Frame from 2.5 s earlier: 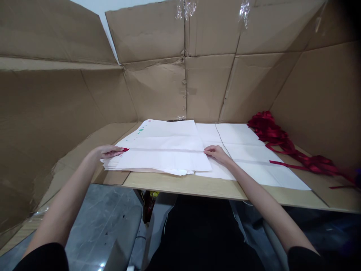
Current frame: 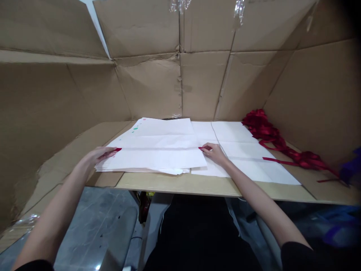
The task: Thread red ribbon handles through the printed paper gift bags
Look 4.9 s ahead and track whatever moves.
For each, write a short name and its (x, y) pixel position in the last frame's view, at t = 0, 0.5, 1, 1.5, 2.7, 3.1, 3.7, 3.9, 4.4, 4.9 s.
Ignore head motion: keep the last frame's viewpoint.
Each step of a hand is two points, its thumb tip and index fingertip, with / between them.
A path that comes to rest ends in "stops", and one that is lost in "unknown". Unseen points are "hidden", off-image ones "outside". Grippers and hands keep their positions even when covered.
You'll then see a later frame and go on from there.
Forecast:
red ribbon strip: (201, 148) (202, 144) (202, 145) (202, 142) (201, 152) (203, 156) (203, 156) (204, 157) (204, 157) (203, 153)
right hand: (203, 149)/(202, 150) (205, 145)/(205, 148) (204, 148)/(203, 147) (204, 144)/(205, 146) (200, 152)/(201, 149) (204, 156)/(205, 154) (204, 159)/(207, 156) (206, 160)/(206, 156) (202, 159)/(203, 160) (206, 156)/(204, 156)

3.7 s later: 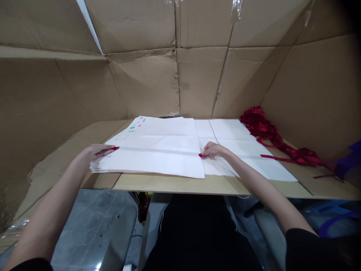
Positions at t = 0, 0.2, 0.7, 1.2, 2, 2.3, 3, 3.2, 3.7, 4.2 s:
red ribbon strip: (201, 155) (202, 155) (202, 155) (202, 152) (198, 149) (202, 150) (204, 151) (206, 149) (201, 148) (198, 144)
right hand: (203, 158)/(205, 155) (205, 158)/(205, 155) (201, 158)/(201, 158) (204, 155)/(203, 155) (196, 147)/(200, 146) (197, 149)/(201, 146) (203, 149)/(205, 148) (206, 147)/(206, 147) (207, 147)/(204, 143) (203, 145)/(201, 143)

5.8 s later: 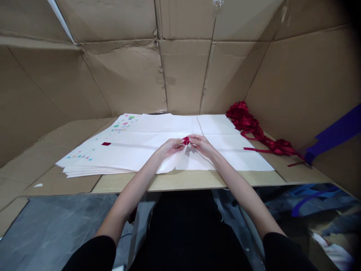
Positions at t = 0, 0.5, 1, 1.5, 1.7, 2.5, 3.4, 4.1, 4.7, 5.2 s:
red ribbon strip: (186, 140) (187, 141) (193, 149) (191, 155) (192, 156) (193, 155) (191, 149) (193, 153) (193, 149) (192, 148)
left hand: (184, 142)/(186, 141) (185, 143)/(186, 141) (189, 149)/(191, 147) (186, 156)/(187, 151) (186, 156)/(187, 152) (187, 155)/(186, 151) (190, 152)/(190, 148) (188, 152)/(190, 150) (175, 144)/(176, 144) (171, 144)/(171, 140)
right hand: (189, 141)/(188, 138) (189, 141)/(188, 138) (196, 149)/(192, 148) (194, 157)/(192, 157) (193, 157)/(192, 156) (197, 156)/(197, 155) (192, 150)/(194, 144) (198, 154)/(197, 146) (196, 148)/(192, 147) (196, 148)/(195, 149)

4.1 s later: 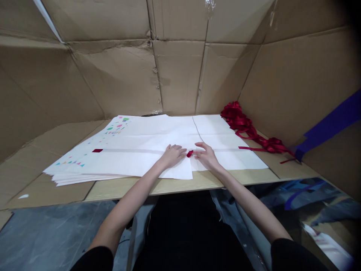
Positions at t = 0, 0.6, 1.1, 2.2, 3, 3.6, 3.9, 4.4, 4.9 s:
red ribbon strip: (190, 154) (190, 150) (189, 149) (182, 154) (184, 153) (186, 151) (187, 152) (196, 143) (210, 149)
left hand: (185, 153)/(187, 151) (171, 145)/(173, 146) (168, 146)/(168, 142) (78, 150)/(86, 148) (88, 152)/(88, 148) (88, 151)/(90, 147) (96, 154)/(93, 149) unknown
right hand: (195, 155)/(194, 146) (193, 149)/(189, 148) (193, 149)/(192, 150) (183, 154)/(182, 157) (184, 152)/(185, 155) (183, 151)/(184, 151) (183, 152)/(184, 152) (212, 139)/(212, 135) (236, 127)/(244, 122)

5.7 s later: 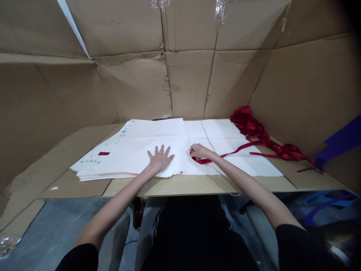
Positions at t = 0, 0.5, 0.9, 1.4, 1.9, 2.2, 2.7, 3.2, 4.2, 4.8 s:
red ribbon strip: (203, 161) (202, 162) (215, 158) (211, 137) (219, 148) (192, 149) (188, 152) (189, 150) (187, 151) (187, 151)
thin metal threading wire: (209, 140) (209, 140) (209, 140) (209, 140) (209, 140) (209, 140) (209, 141) (202, 118) (199, 128) (209, 129)
right hand: (193, 156)/(191, 157) (193, 157)/(188, 153) (193, 151)/(191, 151) (251, 124)/(251, 124) (220, 115)/(216, 117) (187, 128)/(183, 127) (212, 151)/(211, 144) (201, 134)/(194, 130) (197, 127)/(192, 124) (197, 131)/(187, 126)

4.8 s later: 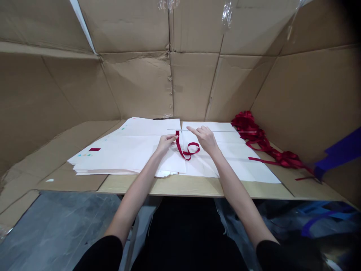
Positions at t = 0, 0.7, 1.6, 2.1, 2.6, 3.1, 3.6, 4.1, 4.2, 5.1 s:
thin metal threading wire: (209, 131) (223, 132) (226, 129) (226, 132) (225, 132) (225, 131) (223, 129) (224, 133) (225, 133) (222, 136)
left hand: (179, 137)/(179, 136) (178, 134)/(178, 135) (179, 134)/(178, 135) (179, 134)/(178, 135) (178, 134)/(178, 135) (178, 136)/(176, 129) (180, 137)/(180, 135) stops
right hand: (197, 132)/(187, 127) (201, 130)/(193, 128) (202, 130)/(194, 129) (202, 130)/(194, 129) (201, 130)/(193, 128) (200, 133)/(191, 132) stops

